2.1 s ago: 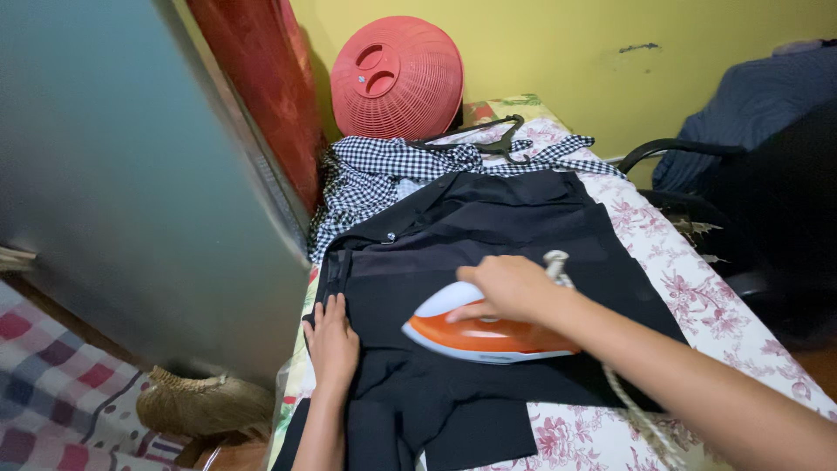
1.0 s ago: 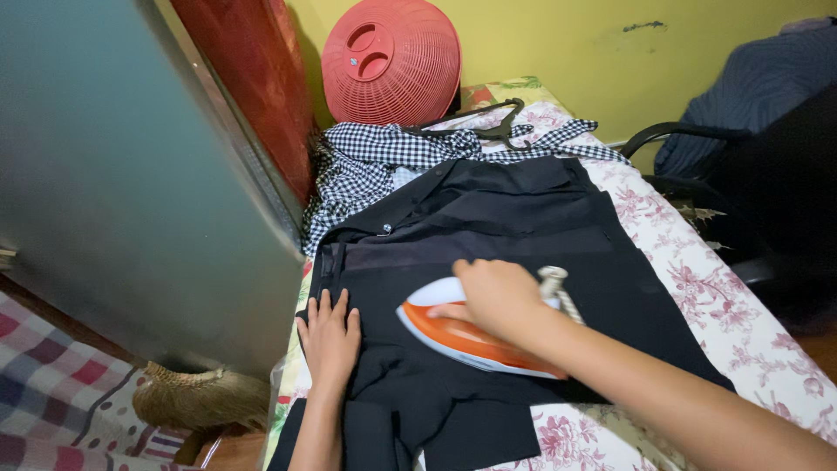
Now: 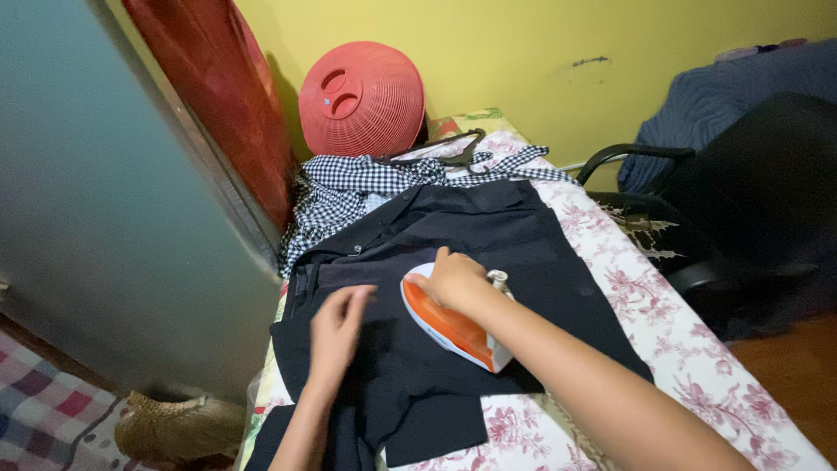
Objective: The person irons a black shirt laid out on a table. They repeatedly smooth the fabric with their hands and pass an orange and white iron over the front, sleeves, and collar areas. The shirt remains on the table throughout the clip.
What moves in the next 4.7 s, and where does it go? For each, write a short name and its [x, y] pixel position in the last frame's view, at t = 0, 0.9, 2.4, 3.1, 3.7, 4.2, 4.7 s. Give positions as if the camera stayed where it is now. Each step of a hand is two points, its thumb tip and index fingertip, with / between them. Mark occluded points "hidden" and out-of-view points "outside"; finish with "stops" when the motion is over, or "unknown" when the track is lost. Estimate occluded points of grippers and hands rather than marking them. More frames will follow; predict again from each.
orange and white iron: [455, 318] [462, 337] [480, 347] [496, 354] [531, 316] [564, 360] [569, 312]
left hand: [362, 293]/[372, 293] [436, 272]/[435, 304] [493, 287]/[489, 316] [510, 300]/[506, 325] [550, 263]/[543, 291] [580, 293]/[577, 338] [582, 254]/[587, 277]
right hand: [408, 278]/[449, 260] [553, 273]/[559, 291] [571, 277]/[575, 259] [575, 278]/[578, 260] [587, 271]/[593, 260] [590, 272]/[589, 262] [599, 274]/[590, 263]

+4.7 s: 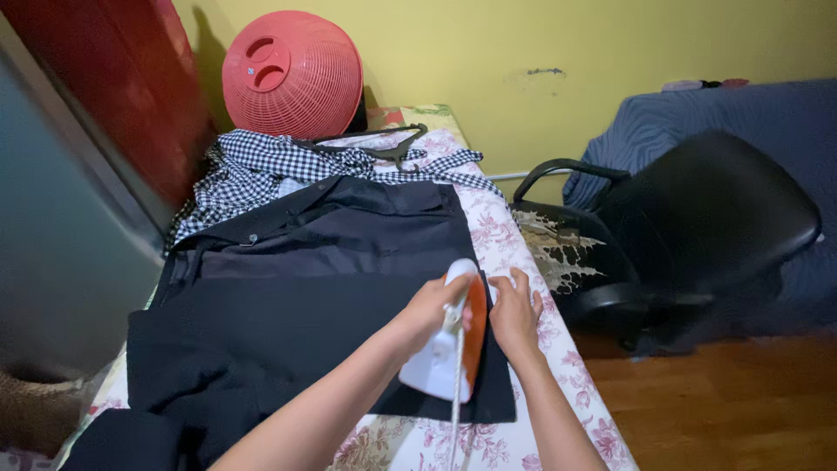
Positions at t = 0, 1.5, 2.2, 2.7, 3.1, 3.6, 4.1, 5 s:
orange and white iron: [449, 334] [387, 349] [437, 306] [425, 364] [433, 374] [475, 343] [436, 382] [413, 336]
left hand: [468, 276]/[473, 299] [405, 294]/[401, 324] [460, 253]/[455, 284] [456, 299]/[446, 341] [456, 311]/[459, 336] [488, 288]/[499, 315] [457, 312]/[466, 341] [429, 279]/[435, 307]
right hand: [498, 295]/[492, 283] [486, 294]/[493, 283] [493, 295]/[495, 283] [495, 294]/[497, 283] [499, 289]/[507, 280] [507, 285]/[511, 277] [485, 294]/[501, 280] [489, 293]/[499, 279]

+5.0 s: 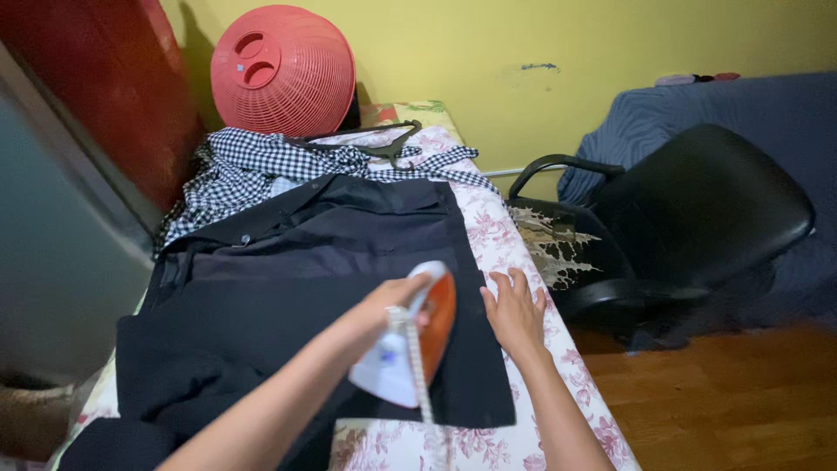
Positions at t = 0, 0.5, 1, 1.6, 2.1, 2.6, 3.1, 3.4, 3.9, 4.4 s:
orange and white iron: [408, 335] [358, 363] [394, 305] [345, 367] [406, 292] [354, 348] [378, 319] [372, 317] [269, 335] [309, 291]
left hand: [424, 277]/[430, 305] [381, 304]/[372, 338] [413, 253]/[410, 281] [369, 309]/[359, 340] [426, 245]/[421, 269] [377, 298]/[367, 332] [411, 280]/[396, 299] [403, 286]/[381, 302] [306, 294]/[274, 314] [337, 246]/[318, 278]
right hand: [485, 290]/[495, 276] [467, 294]/[486, 274] stops

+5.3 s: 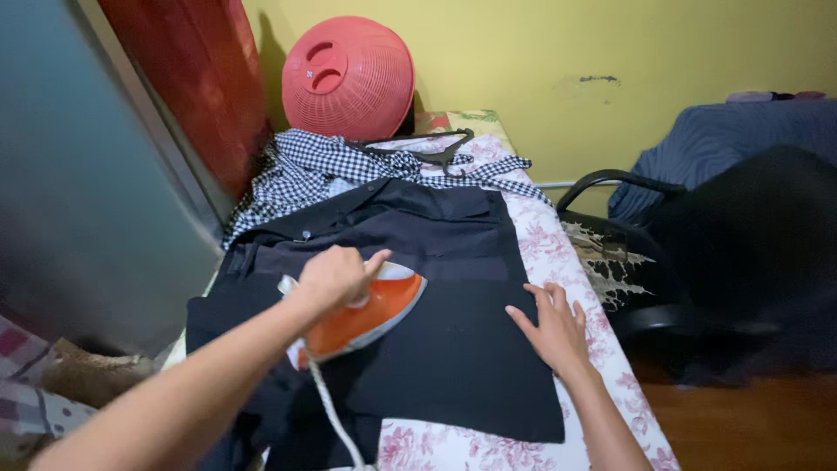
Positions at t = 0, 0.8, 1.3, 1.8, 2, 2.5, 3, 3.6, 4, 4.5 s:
orange and white iron: [353, 311] [413, 305] [354, 320] [387, 323] [436, 327] [325, 317] [406, 276] [358, 320] [432, 290] [410, 338]
left hand: [381, 268]/[360, 271] [443, 256]/[417, 272] [380, 271]/[344, 292] [416, 277]/[372, 292] [459, 285]/[414, 297] [356, 271]/[315, 293] [435, 233]/[400, 249] [389, 289]/[343, 296] [469, 258]/[422, 265] [449, 308]/[395, 315]
right hand: [512, 312]/[531, 289] [525, 304]/[527, 287] [524, 304]/[528, 286] [523, 303]/[528, 285] [523, 305]/[528, 287] [523, 304]/[529, 286] [524, 303]/[529, 286] stops

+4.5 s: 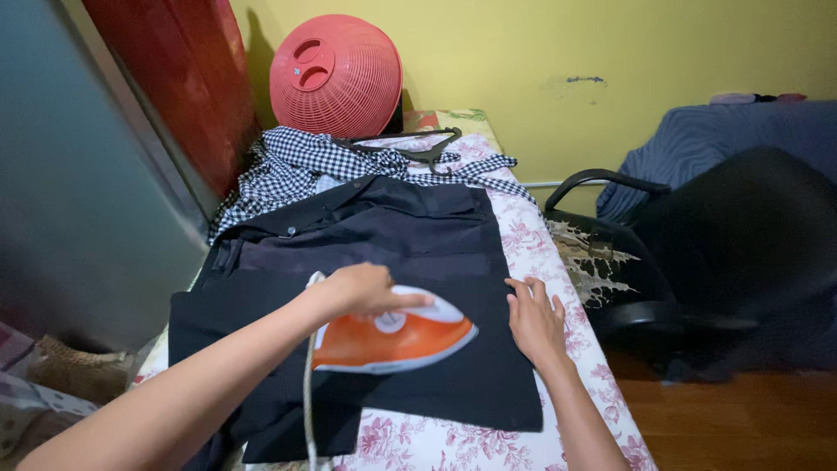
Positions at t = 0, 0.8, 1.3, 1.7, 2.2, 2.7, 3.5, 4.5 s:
orange and white iron: [390, 331] [448, 311] [430, 312] [459, 336] [476, 333] [452, 312] [373, 317] [313, 306]
left hand: [427, 302]/[376, 309] [472, 268]/[457, 261] [463, 249]/[447, 265] [352, 278]/[348, 282] [257, 303]/[256, 296] [268, 317]/[261, 296] [241, 309]/[233, 286] [214, 310]/[223, 274]
right hand: [511, 297]/[510, 281] [516, 294]/[521, 275] [455, 264]/[440, 287] [463, 290]/[462, 302] [470, 314]/[490, 280] [428, 269]/[457, 263] [334, 289]/[361, 268] [270, 285]/[300, 263]

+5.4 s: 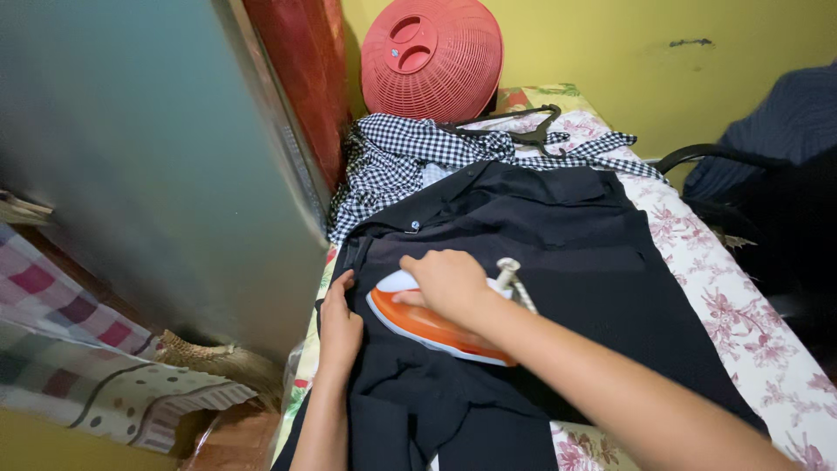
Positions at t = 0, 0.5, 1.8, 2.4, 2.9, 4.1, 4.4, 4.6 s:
orange and white iron: [441, 318] [496, 348] [515, 359] [441, 328] [516, 367] [517, 349] [486, 301] [488, 311]
left hand: [344, 314]/[349, 273] [352, 308]/[356, 277] [362, 301]/[361, 281] [352, 308]/[359, 280] [370, 303]/[360, 281] [364, 303]/[358, 280] stops
right hand: [395, 304]/[414, 273] [445, 327]/[460, 291] [462, 336]/[480, 284] [396, 308]/[417, 277] [467, 337]/[495, 307] [475, 312]/[506, 289] [444, 267]/[472, 250] [446, 281]/[472, 258]

